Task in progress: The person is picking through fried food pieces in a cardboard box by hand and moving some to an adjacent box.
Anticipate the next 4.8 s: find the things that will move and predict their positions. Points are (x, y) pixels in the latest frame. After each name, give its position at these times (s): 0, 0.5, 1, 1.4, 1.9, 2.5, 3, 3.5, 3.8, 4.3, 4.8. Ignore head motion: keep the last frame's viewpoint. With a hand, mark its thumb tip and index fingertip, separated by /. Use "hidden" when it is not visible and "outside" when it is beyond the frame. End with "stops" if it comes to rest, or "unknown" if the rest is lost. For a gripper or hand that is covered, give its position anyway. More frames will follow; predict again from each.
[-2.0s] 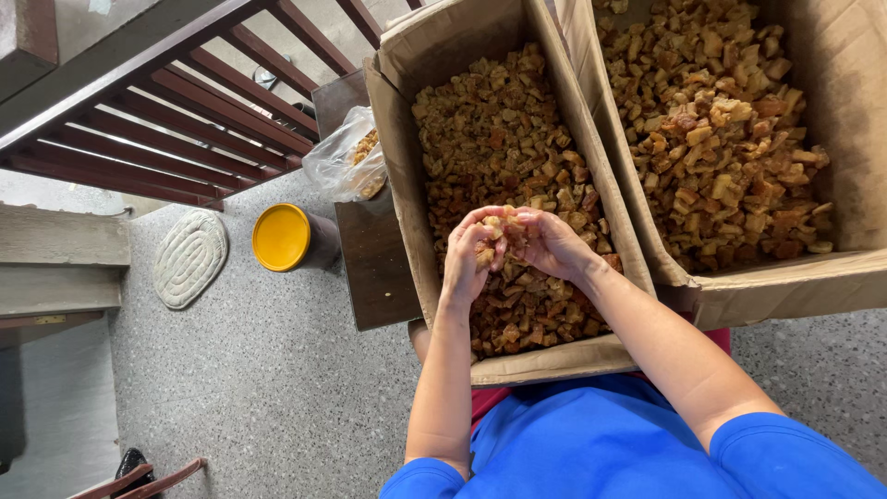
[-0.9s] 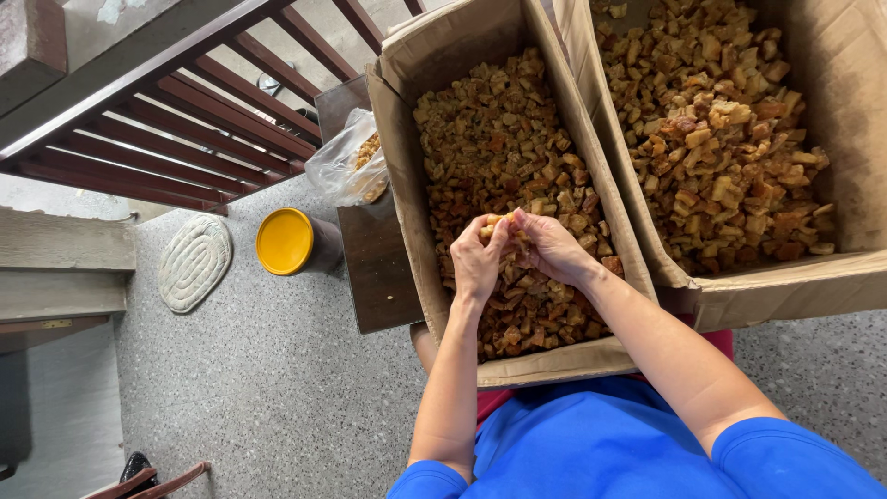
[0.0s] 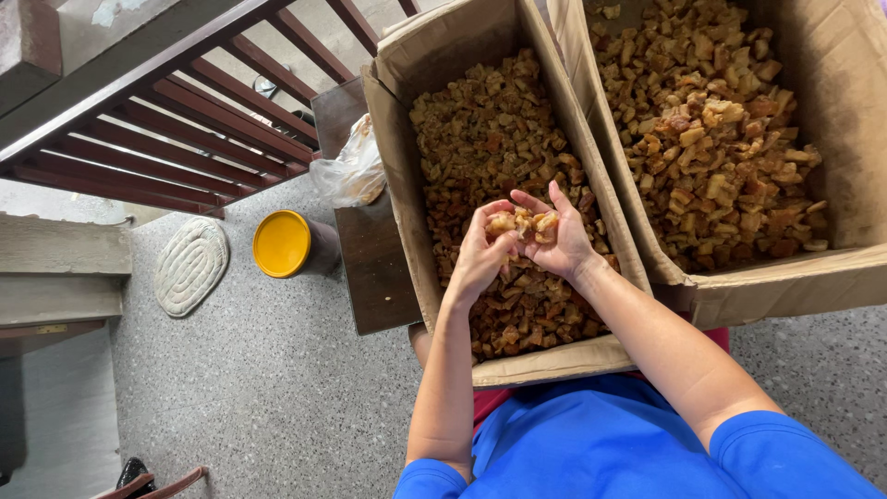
handful of fried food pieces: (523, 225) (529, 226) (526, 233) (528, 231) (529, 227) (726, 95) hidden hidden hidden hidden hidden
handful of fried food pieces: hidden hidden hidden hidden hidden hidden hidden (497, 250) (515, 229) (505, 219) (519, 224)
left hand: (514, 231)/(508, 202) (475, 202)/(480, 187) (499, 219)/(493, 197) (472, 206)/(487, 201) (482, 206)/(493, 195) (492, 226)/(473, 208) (542, 287)/(505, 242) (487, 234)/(493, 217) (478, 232)/(470, 205) (502, 229)/(500, 215) (509, 223)/(504, 199)
right hand: (556, 182)/(515, 195) (556, 184)/(520, 188) (540, 194)/(502, 209) (541, 193)/(510, 201) (538, 196)/(513, 201) (774, 43)/(774, 54) (536, 184)/(528, 180) (535, 194)/(509, 206) (534, 185)/(501, 203) (534, 191)/(504, 206) (549, 178)/(505, 199)

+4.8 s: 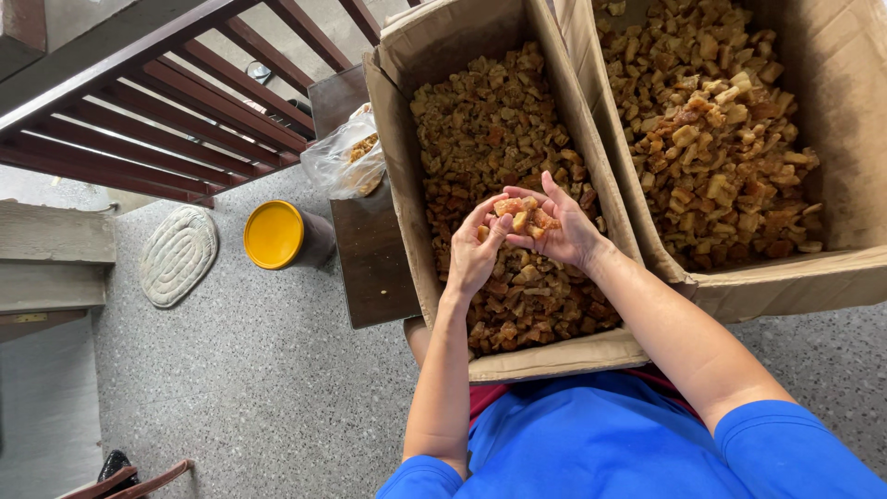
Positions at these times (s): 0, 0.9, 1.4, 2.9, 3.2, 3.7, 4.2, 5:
handful of fried food pieces: hidden hidden hidden hidden hidden (493, 239) (509, 235) (520, 228)
left hand: (511, 216)/(506, 192) (495, 208)/(508, 198) (480, 217)/(470, 182) (586, 229)/(563, 187) (526, 244)/(514, 210) (461, 219)/(495, 206) (510, 243)/(492, 197) (479, 208)/(479, 190)
right hand: (552, 172)/(506, 192) (539, 178)/(499, 204) (540, 179)/(501, 201) (574, 162)/(570, 151) (556, 179)/(553, 174) (528, 192)/(506, 203) (528, 194)/(502, 210) (541, 180)/(502, 195)

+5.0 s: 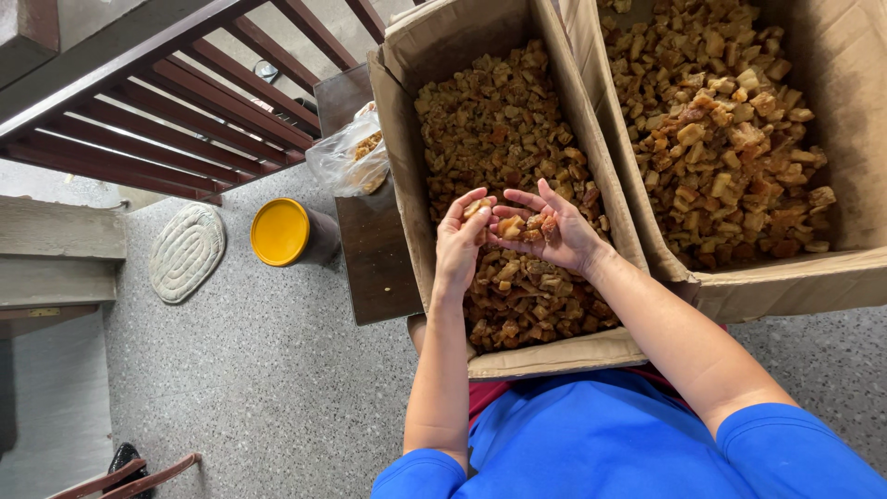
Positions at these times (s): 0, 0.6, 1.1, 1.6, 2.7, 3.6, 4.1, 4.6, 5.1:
handful of fried food pieces: (524, 226) (522, 227) (529, 221) (535, 218) (523, 227) (539, 223) (567, 194) (558, 198) (542, 208)
left hand: (483, 206)/(484, 187) (462, 196)/(478, 187) (518, 235)/(523, 216) (476, 204)/(483, 204) (508, 210)/(508, 206) (528, 224)/(528, 177) (441, 196)/(432, 181) (492, 255)/(478, 232) (501, 198)/(517, 198)
right hand: (546, 179)/(506, 193) (543, 181)/(505, 196) (551, 181)/(507, 195) (556, 175)/(520, 188) (525, 202)/(509, 210) (558, 179)/(515, 196) (603, 157)/(558, 164) (588, 162)/(552, 168) (577, 168)/(531, 171)

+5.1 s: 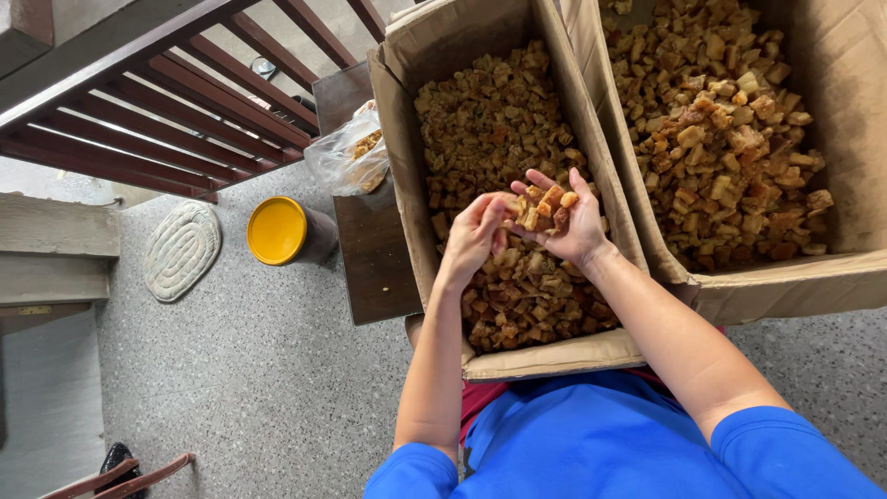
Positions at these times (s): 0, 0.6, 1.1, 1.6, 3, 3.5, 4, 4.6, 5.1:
handful of fried food pieces: (542, 208) (543, 212) (535, 215) (540, 212) (549, 235) (532, 230) (555, 220) (676, 71) hidden
left hand: (501, 198)/(517, 198) (519, 197)/(523, 168) (520, 195)/(521, 172) (536, 214)/(533, 207) (529, 207)/(528, 198) (508, 198)/(517, 196) (532, 209)/(521, 179) (560, 267)/(533, 223) (528, 273)/(508, 241)
right hand: (576, 168)/(530, 171) (554, 178)/(524, 185) (551, 180)/(514, 186) (553, 184)/(522, 180) (545, 203)/(529, 214) (542, 205)/(524, 210) (573, 181)/(542, 191) (728, 4)/(691, 42) (556, 171)/(548, 174)

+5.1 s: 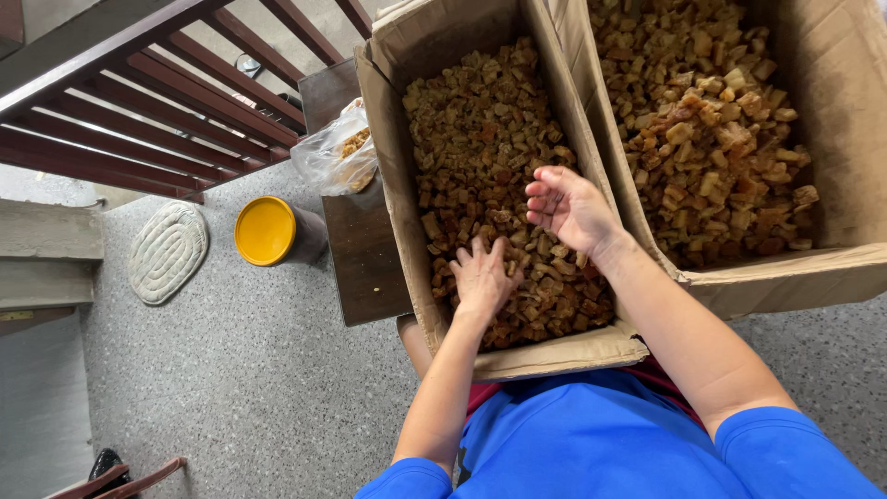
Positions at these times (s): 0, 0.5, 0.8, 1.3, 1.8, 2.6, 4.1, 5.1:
handful of fried food pieces: hidden (489, 229) (506, 227) (499, 224) (517, 231) (521, 239) (537, 214) (553, 204)
left hand: (521, 274)/(500, 242) (466, 210)/(491, 201) (514, 225)/(512, 185) (453, 198)/(491, 198) (478, 206)/(498, 213) (484, 211)/(502, 227) (521, 218)/(521, 202) (520, 277)/(493, 237)
right hand: (546, 172)/(539, 176) (535, 182)/(507, 198) (538, 181)/(503, 200) (536, 182)/(499, 202) (523, 196)/(503, 212) (515, 215)/(511, 235) (567, 168)/(515, 181) (577, 164)/(546, 173)

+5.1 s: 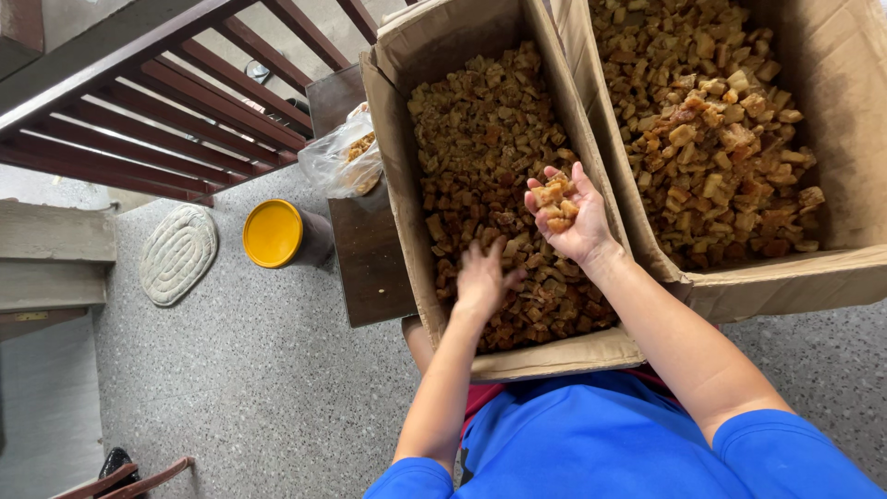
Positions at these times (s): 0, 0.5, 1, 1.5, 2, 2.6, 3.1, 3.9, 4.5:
handful of fried food pieces: (556, 202) (547, 205) (530, 211) (523, 225) (526, 218) (530, 214) (527, 220) (560, 188) (547, 195)
left hand: (523, 276)/(497, 236) (521, 285)/(504, 263) (461, 219)/(479, 208) (496, 231)/(502, 180) (460, 223)/(450, 187) (517, 234)/(526, 213) (514, 217)/(517, 193) (473, 229)/(467, 211) (474, 216)/(485, 205)
right hand: (580, 163)/(549, 172) (567, 166)/(540, 173) (560, 168)/(518, 177) (538, 185)/(503, 192) (550, 176)/(512, 184) (564, 172)/(517, 180) (549, 180)/(509, 192) (604, 155)/(566, 156) (586, 159)/(547, 162)

